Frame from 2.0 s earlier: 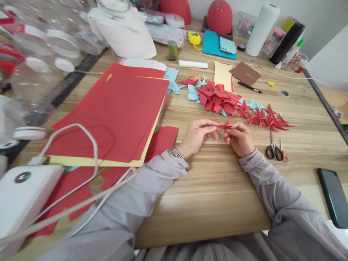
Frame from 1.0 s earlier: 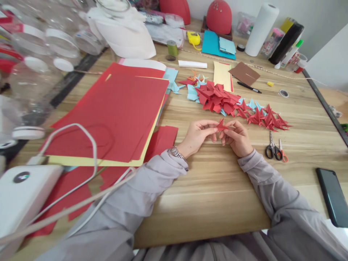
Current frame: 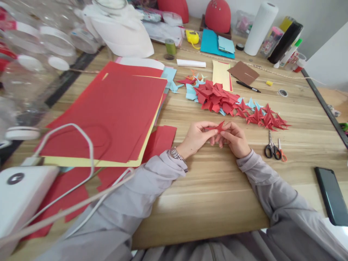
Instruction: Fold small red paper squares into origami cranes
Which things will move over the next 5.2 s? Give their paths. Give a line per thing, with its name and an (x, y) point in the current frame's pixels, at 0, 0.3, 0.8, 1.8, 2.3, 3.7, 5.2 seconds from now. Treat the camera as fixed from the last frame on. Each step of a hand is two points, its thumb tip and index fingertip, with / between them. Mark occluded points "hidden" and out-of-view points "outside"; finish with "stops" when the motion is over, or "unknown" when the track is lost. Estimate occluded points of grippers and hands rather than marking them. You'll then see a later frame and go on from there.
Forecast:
left hand: (221, 132)/(221, 127) (221, 133)/(220, 128) (220, 132)/(221, 130) (223, 134)/(220, 127) (222, 132)/(218, 122) (220, 132)/(217, 122) (219, 126)/(214, 122)
right hand: (221, 132)/(223, 131) (220, 132)/(223, 130) (222, 132)/(225, 131) (222, 133)/(226, 129) (220, 130)/(223, 133) (220, 132)/(217, 138) (219, 130)/(218, 135)

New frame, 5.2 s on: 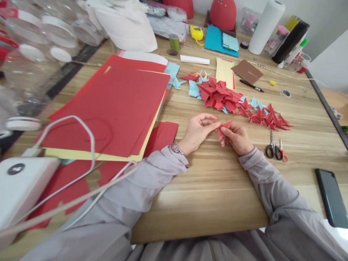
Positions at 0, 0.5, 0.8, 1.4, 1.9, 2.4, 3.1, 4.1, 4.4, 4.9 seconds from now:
left hand: (222, 124)/(216, 120) (222, 125)/(217, 120) (219, 119)/(217, 119) (221, 124)/(216, 118) (219, 121)/(216, 118) (216, 120)/(216, 116) (223, 129)/(220, 120) (224, 130)/(221, 122) (223, 128)/(221, 122) (216, 121)/(220, 118)

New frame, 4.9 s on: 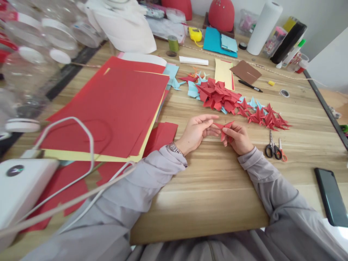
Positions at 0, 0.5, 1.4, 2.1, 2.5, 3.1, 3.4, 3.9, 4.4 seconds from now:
left hand: (215, 122)/(219, 118) (217, 120)/(214, 116) (219, 122)/(215, 116) (218, 121)/(217, 120) (219, 123)/(216, 118) (222, 128)/(217, 121) stops

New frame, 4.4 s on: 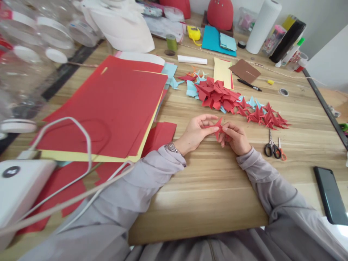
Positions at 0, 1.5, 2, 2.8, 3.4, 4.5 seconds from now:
red origami crane: (219, 127) (219, 129) (222, 128) (226, 123) (224, 121) (220, 126)
left hand: (221, 129)/(218, 119) (222, 131)/(219, 121) (220, 125)/(220, 119) (213, 115)/(213, 109) (215, 121)/(213, 120) (215, 121)/(213, 118)
right hand: (222, 127)/(222, 133) (219, 130)/(221, 140) (225, 124)/(226, 135) (229, 119)/(230, 132) (224, 122)/(224, 128) (220, 126)/(220, 124)

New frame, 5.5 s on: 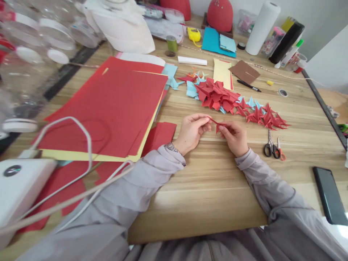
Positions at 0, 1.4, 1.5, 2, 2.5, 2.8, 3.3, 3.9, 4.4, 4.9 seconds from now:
red origami crane: (219, 126) (223, 126) (223, 126) (222, 127) (226, 123) (224, 122) (223, 116) (220, 123) (222, 126) (222, 127)
left hand: (211, 119)/(211, 118) (216, 129)/(214, 129) (216, 129)/(213, 129) (217, 130)/(211, 130) (214, 125)/(209, 123) (225, 129)/(226, 127) (227, 123)/(218, 116) (220, 126)/(216, 122) (223, 128)/(219, 125) (223, 128)/(220, 125)
right hand: (219, 127)/(219, 125) (225, 124)/(224, 128) (224, 124)/(224, 128) (223, 125)/(222, 128) (227, 121)/(228, 123) (224, 123)/(227, 124) (217, 133)/(216, 123) (221, 127)/(221, 124) stops

